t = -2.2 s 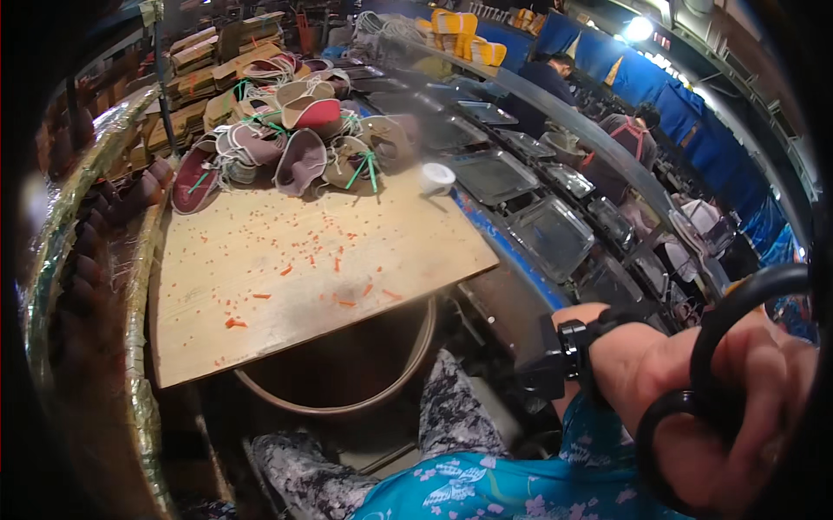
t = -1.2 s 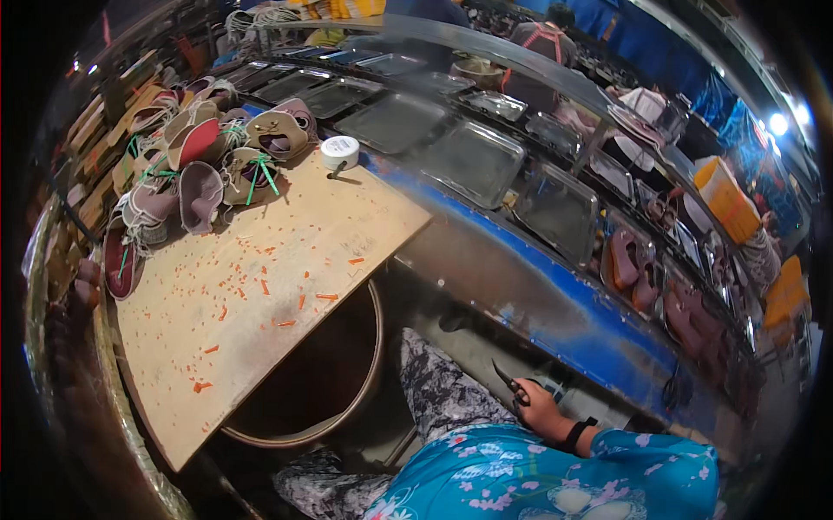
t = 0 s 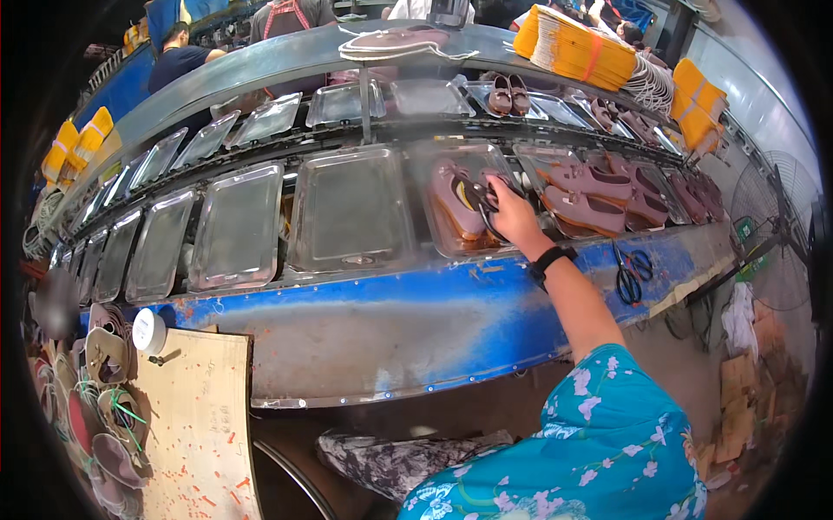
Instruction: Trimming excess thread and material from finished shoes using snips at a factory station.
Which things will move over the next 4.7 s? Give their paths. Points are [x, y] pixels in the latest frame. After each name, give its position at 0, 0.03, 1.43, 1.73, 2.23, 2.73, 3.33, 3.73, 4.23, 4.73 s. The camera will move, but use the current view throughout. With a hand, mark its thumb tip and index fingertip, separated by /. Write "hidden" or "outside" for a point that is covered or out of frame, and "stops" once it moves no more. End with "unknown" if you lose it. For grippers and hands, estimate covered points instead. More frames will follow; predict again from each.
black-handled scissors: [482, 199] [475, 202] outside outside outside outside outside outside outside outside
mauve loafer with orange sole: [453, 203] [450, 205] outside outside outside outside outside outside outside outside
mauve loafer with orange sole: [496, 198] [493, 197] outside outside outside outside outside outside outside outside
right hand: [491, 208]/[488, 177] [485, 203]/[483, 172] outside outside outside outside outside outside outside outside

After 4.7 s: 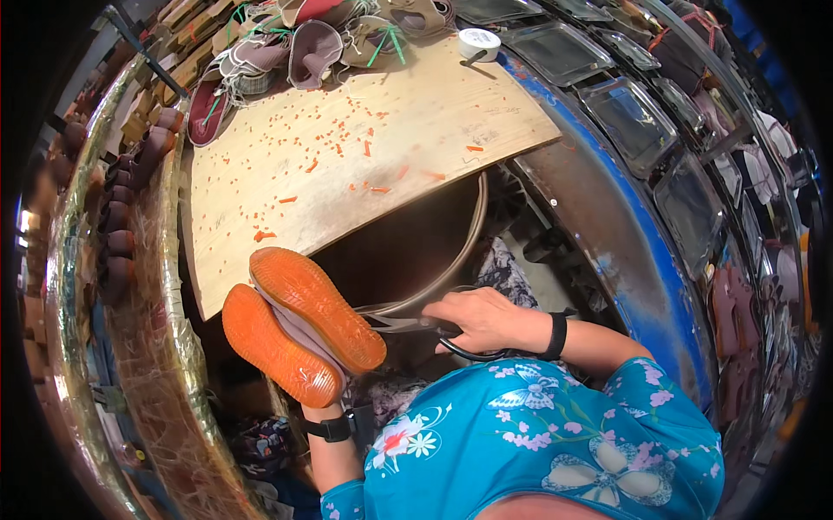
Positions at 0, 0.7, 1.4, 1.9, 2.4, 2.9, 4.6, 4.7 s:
black-handled scissors: [429, 325] [434, 327] [410, 334] [446, 302] [491, 291] [480, 264] [457, 279] [457, 278]
mauve loafer with orange sole: [279, 346] [274, 327] [289, 321] [301, 273] [203, 178] [215, 153] [192, 156] [194, 156]
mauve loafer with orange sole: [319, 309] [325, 294] [318, 283] [277, 231] [246, 184] [254, 135] stops
left hand: [297, 330]/[320, 306] [290, 330]/[310, 296] [306, 329]/[319, 307] [307, 309]/[305, 291] [223, 204]/[210, 186] [225, 178]/[219, 190] [208, 241]/[215, 235] [209, 240]/[215, 234]
right hand: [440, 350]/[429, 314] [440, 345]/[435, 319] [428, 353]/[407, 317] [446, 321]/[439, 292] [488, 315]/[492, 287] [478, 287]/[481, 258] [456, 301]/[454, 271] [456, 300]/[454, 271]

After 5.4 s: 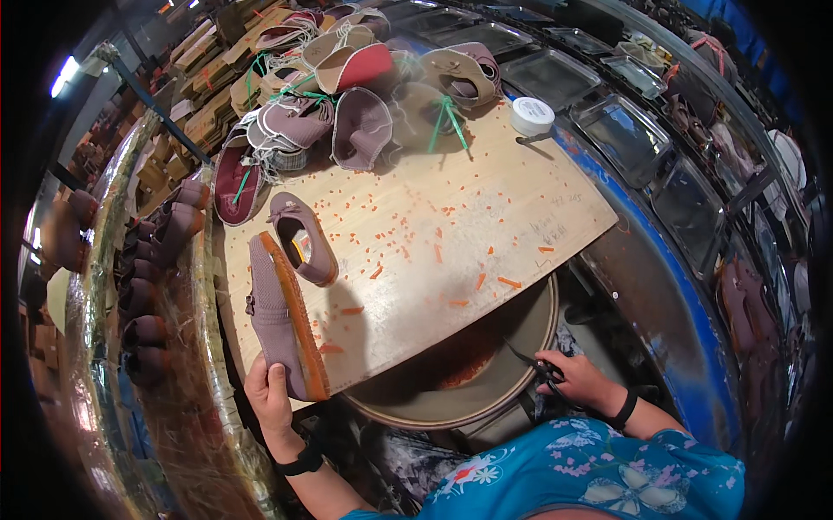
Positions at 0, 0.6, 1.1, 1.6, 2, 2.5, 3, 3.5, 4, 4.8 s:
black-handled scissors: [543, 369] [538, 374] [552, 370] [688, 315] [746, 294] [737, 292] [740, 267] [724, 272] [727, 233] [503, 414]
mauve loafer with orange sole: [284, 317] [247, 261] [262, 241] stops
mauve loafer with orange sole: hidden hidden hidden [738, 288] [734, 284] [721, 268] [719, 276] [710, 257] [697, 253] [418, 380]
mauve loafer with orange sole: hidden hidden hidden [756, 277] [753, 266] [744, 265] [740, 256] [734, 249] [720, 251] [495, 368]
left hand: [277, 364]/[279, 352] [256, 268]/[254, 265] [299, 267]/[292, 260] [393, 299]/[383, 279] [494, 364]/[494, 345] [531, 385]/[528, 367] [510, 401]/[505, 383] [508, 402]/[501, 384] [555, 391]/[550, 364] [401, 394]/[428, 384]
right hand: [539, 392]/[541, 356] [537, 396]/[536, 362] [551, 391]/[549, 358] [688, 331]/[693, 308] [753, 300]/[758, 275] [733, 313]/[738, 285] [743, 283]/[743, 258] [730, 291]/[730, 263] [719, 254]/[732, 222] [513, 417]/[508, 388]

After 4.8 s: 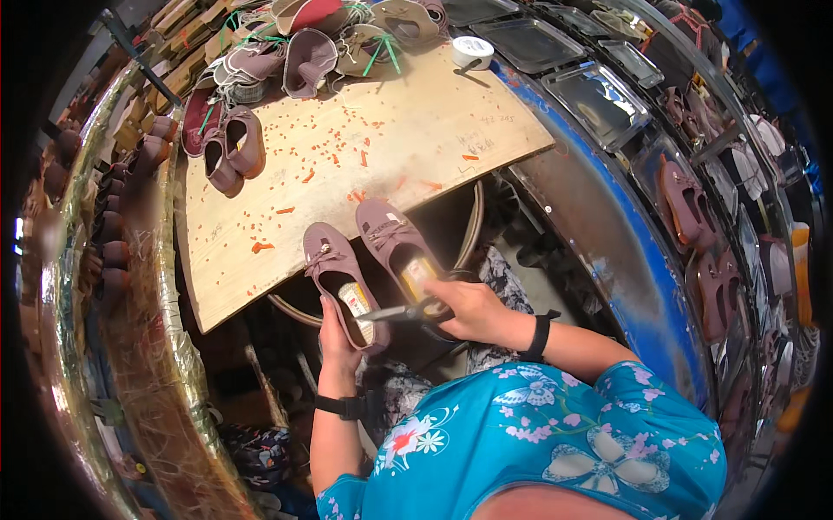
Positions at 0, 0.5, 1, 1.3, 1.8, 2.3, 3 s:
black-handled scissors: [416, 312] [406, 306] [450, 298] [393, 293] [387, 309] [407, 300] [405, 299]
mauve loafer with orange sole: [342, 285] [336, 268] [321, 346] [334, 377] [344, 355] [341, 349] [347, 346]
mauve loafer with orange sole: [402, 253] [395, 250] [332, 291] [351, 319] [345, 291] [359, 288] hidden
left hand: [324, 297]/[353, 290] [367, 281]/[355, 296] [314, 339]/[324, 326] [317, 344]/[332, 333] [321, 348]/[341, 339] [322, 341]/[351, 337] [322, 342]/[343, 334]
right hand: [430, 320]/[420, 280] [417, 329]/[405, 281] [442, 322]/[434, 286] [398, 327]/[392, 284] [393, 342]/[387, 297] [407, 335]/[401, 288] [391, 305]/[391, 312]

